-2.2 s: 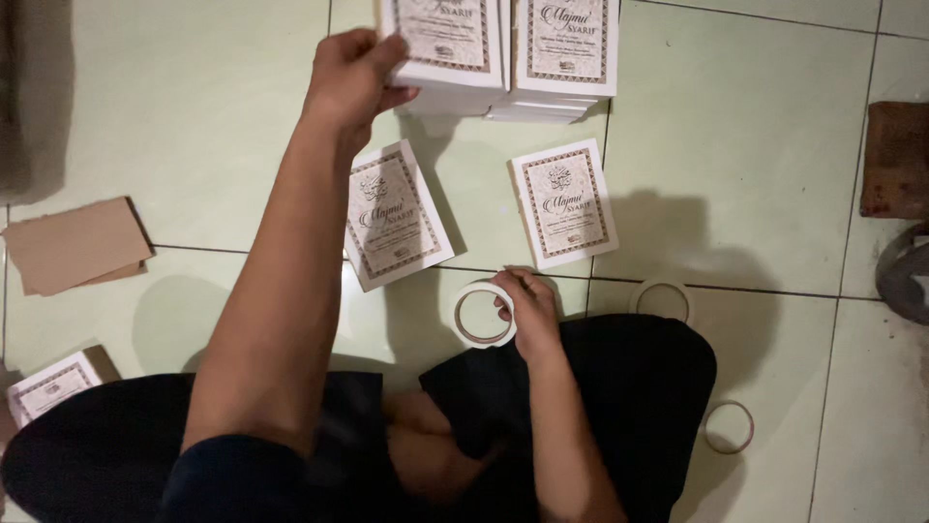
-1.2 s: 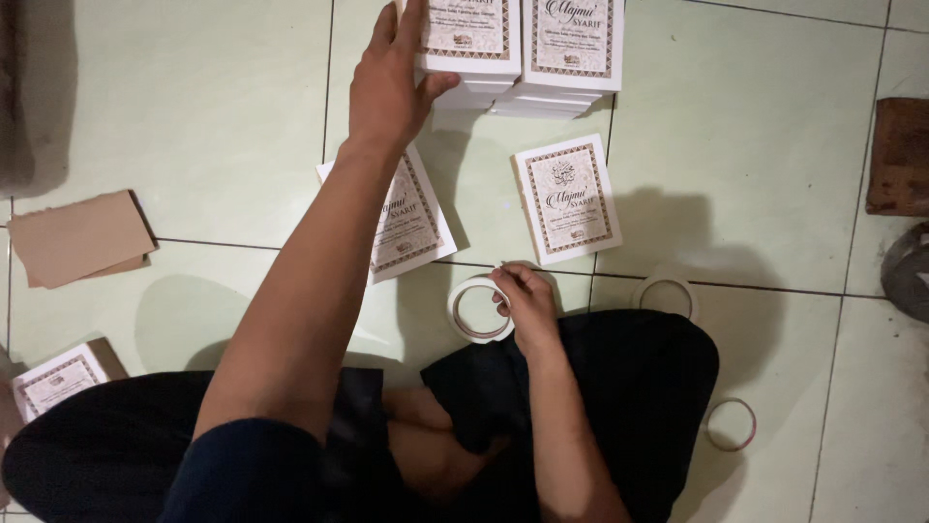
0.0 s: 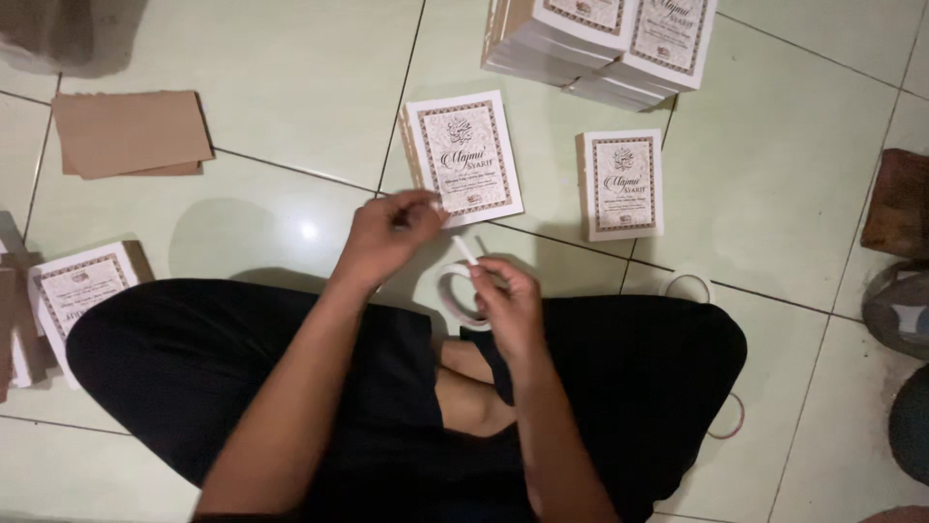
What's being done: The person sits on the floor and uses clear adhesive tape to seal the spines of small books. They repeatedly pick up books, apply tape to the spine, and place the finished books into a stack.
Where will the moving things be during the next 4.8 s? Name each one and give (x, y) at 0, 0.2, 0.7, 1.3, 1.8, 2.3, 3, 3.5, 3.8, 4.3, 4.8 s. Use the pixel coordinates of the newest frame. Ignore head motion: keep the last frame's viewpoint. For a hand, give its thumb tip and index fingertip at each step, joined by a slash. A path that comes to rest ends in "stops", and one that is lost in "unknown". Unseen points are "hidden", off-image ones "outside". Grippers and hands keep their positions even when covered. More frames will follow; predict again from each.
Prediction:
white tape roll: (464, 295) (497, 292) (504, 292) (522, 248) (541, 275) (559, 269) (533, 275) (512, 285) (507, 283) (502, 283) (493, 282)
small white Majmu Syarif book: (464, 157) (464, 157) (463, 162) (468, 159) (445, 188) (438, 160) (472, 175) (468, 168) stops
left hand: (437, 217)/(435, 207) (473, 212)/(426, 202) (502, 215)/(424, 191) (474, 210)/(431, 199) (414, 219)/(402, 208) (470, 222)/(470, 209) (475, 217)/(449, 168) (495, 162)/(501, 162) (491, 111)/(498, 116) (484, 110)/(494, 113) (474, 108)/(491, 115)
right hand: (474, 269)/(472, 259) (506, 268)/(503, 263) (531, 270)/(526, 261) (520, 227)/(529, 209) (575, 254)/(569, 242) (609, 256)/(593, 240) (535, 250)/(532, 245) (513, 241)/(507, 236) (512, 242)/(507, 252) (514, 253)/(510, 253) (508, 250)/(504, 253)

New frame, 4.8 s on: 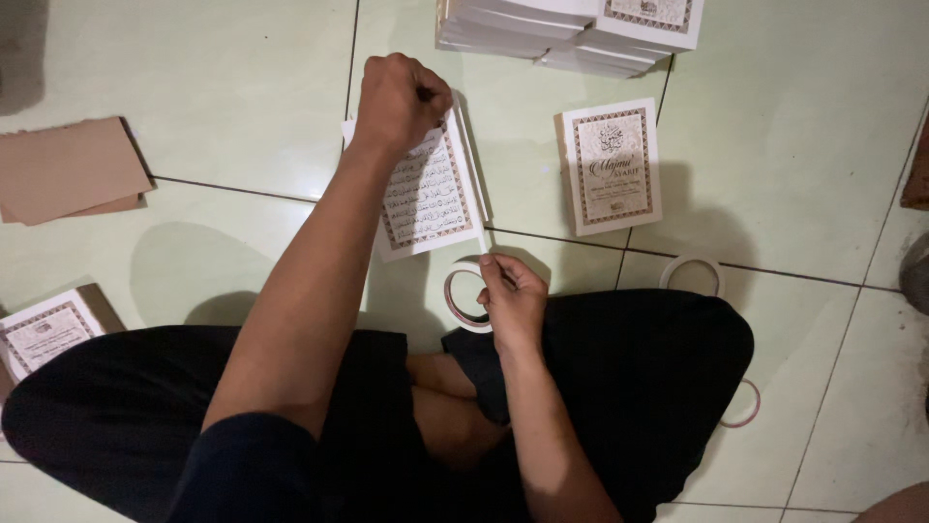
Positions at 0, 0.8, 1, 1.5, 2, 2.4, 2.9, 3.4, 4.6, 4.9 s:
white tape roll: (470, 295) (470, 290) (471, 290) (469, 292) (466, 289) (465, 281) (484, 302) (527, 315) (539, 308) (517, 324)
small white Majmu Syarif book: (422, 183) (422, 183) (422, 183) (422, 183) (422, 183) (422, 183) (422, 183) (408, 194) outside outside
left hand: (430, 100)/(450, 107) (438, 96)/(443, 103) (440, 98)/(446, 106) (420, 102)/(437, 91) (485, 224)/(480, 187) (484, 232)/(478, 190) (490, 232)/(481, 189) (457, 235)/(471, 207) (684, 18)/outside (707, 130)/(661, 21)
right hand: (486, 257)/(483, 259) (488, 255)/(484, 256) (487, 254)/(483, 258) (486, 252)/(481, 257) (481, 244)/(481, 248) (486, 243)/(490, 255) (516, 250)/(519, 261) (568, 261)/(571, 280) (546, 260)/(560, 285) (541, 265)/(556, 288)

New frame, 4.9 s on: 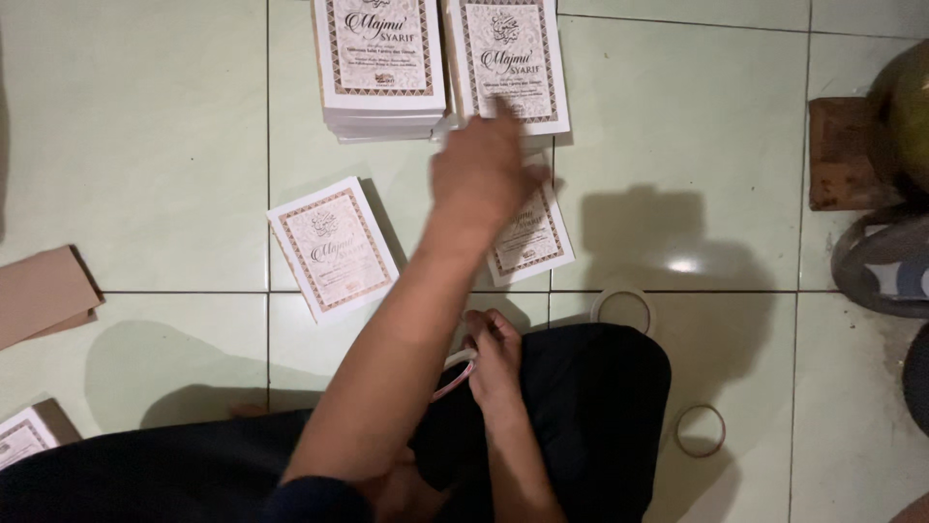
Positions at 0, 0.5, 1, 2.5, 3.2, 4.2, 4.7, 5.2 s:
white tape roll: (451, 375) (444, 377) (444, 382) (371, 442) (356, 414) (354, 408) (328, 378) (324, 365)
small white Majmu Syarif book: (509, 61) (501, 54) (503, 82) stops
left hand: (556, 179)/(501, 97) (539, 132)/(545, 128) (545, 164)/(618, 90) (350, 359)/(356, 333) (304, 330)/(308, 315) (264, 315)/(265, 291) (267, 250)/(278, 208) (259, 215)/(256, 184)
right hand: (468, 314)/(484, 334) (468, 319)/(477, 335) (465, 317)/(480, 334) (342, 374)/(353, 362) (343, 365)/(345, 329) (356, 374)/(353, 374) (331, 342)/(333, 344) (328, 331)/(333, 332)

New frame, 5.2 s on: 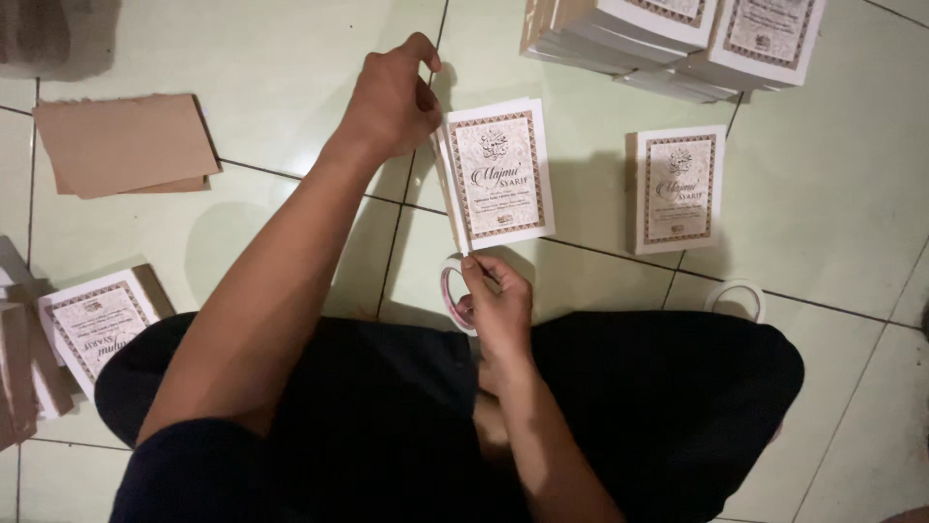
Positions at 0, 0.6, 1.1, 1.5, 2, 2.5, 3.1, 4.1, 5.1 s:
white tape roll: (460, 295) (454, 298) (448, 299) (447, 295) (446, 294) (445, 294) (444, 301) (436, 311) (591, 326)
left hand: (426, 113)/(436, 76) (424, 112)/(446, 81) (419, 111)/(444, 72) (425, 114)/(443, 74) (420, 109)/(443, 82) (427, 115)/(446, 87) (461, 235)/(464, 223) (464, 245)/(471, 224) (449, 213)/(433, 197)
right hand: (467, 260)/(465, 262) (468, 266)/(466, 273) (464, 264)/(462, 272) (465, 262)/(462, 269) (465, 261)/(463, 268) (465, 253)/(461, 257) (461, 261)/(459, 264) (442, 273)/(457, 276) (631, 311)/(626, 313)

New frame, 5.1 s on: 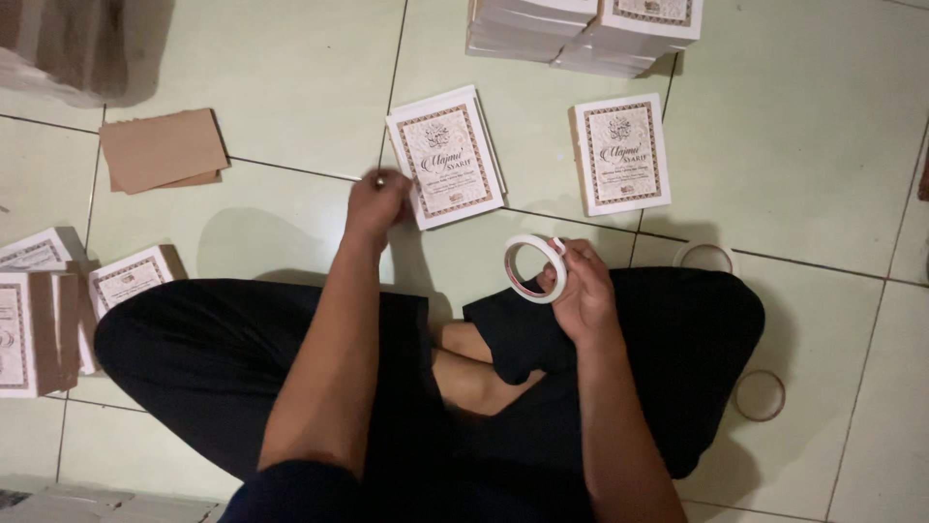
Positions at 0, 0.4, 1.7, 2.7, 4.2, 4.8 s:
white tape roll: (534, 269) (535, 267) (538, 265) (533, 245) (494, 245) (489, 264)
small white Majmu Syarif book: (446, 160) (445, 163) (441, 170) (447, 224) (439, 143) (439, 143)
left hand: (409, 185)/(398, 177) (410, 166)/(410, 171) (423, 168)/(393, 164) (414, 237)/(389, 196) (477, 222)/(486, 209) (473, 183)/(479, 175)
right hand: (568, 251)/(565, 253) (568, 249)/(563, 249) (552, 246)/(554, 237) (490, 259)/(530, 199) (483, 243)/(485, 226) (494, 234)/(511, 210)

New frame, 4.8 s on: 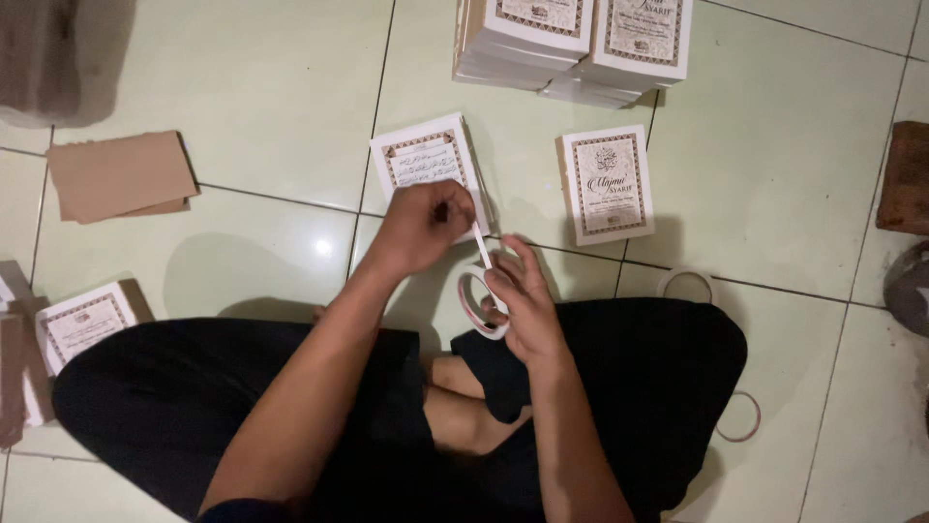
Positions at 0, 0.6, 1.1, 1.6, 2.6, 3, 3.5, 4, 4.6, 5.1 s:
white tape roll: (483, 302) (480, 278) (473, 279) (470, 279) (468, 280) (470, 279) (469, 281) (481, 284) (485, 285) (495, 284)
left hand: (467, 220)/(474, 212) (450, 125)/(456, 123) (449, 123)/(458, 119) (449, 124)/(456, 124) (450, 123)/(457, 123) (452, 122)/(459, 124) (452, 157)/(461, 130) (460, 169)/(467, 142) (461, 170)/(465, 141) (466, 177)/(467, 140)
right hand: (488, 271)/(504, 244) (494, 250)/(491, 251) (491, 251)/(489, 255) (488, 248)/(486, 251) (488, 247)/(487, 248) (489, 244)/(486, 248) (487, 238)/(485, 244) (493, 246)/(494, 246) stops

